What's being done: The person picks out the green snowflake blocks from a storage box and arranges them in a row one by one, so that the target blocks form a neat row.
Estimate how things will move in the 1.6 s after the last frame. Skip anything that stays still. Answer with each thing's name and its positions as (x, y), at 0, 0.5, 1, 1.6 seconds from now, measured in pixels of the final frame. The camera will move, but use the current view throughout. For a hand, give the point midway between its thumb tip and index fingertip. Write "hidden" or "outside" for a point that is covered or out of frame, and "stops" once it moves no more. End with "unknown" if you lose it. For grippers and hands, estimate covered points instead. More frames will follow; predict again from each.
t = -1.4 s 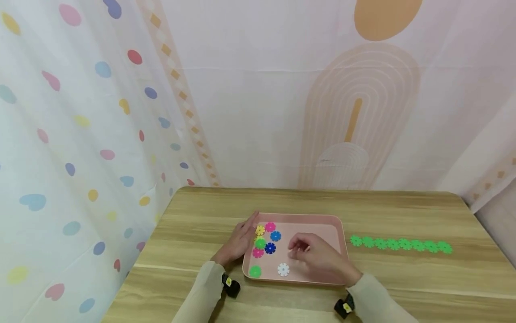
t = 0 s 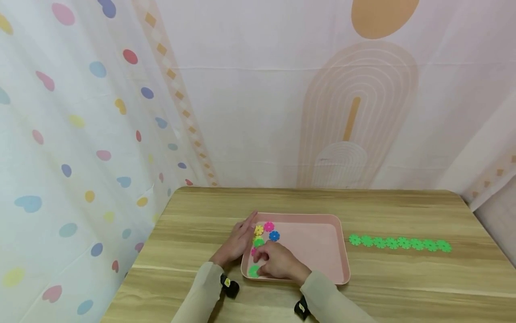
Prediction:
green snowflake block: (254, 271) (256, 269) (259, 267) (264, 263)
right hand: (245, 268) (247, 265) (246, 267) (254, 259)

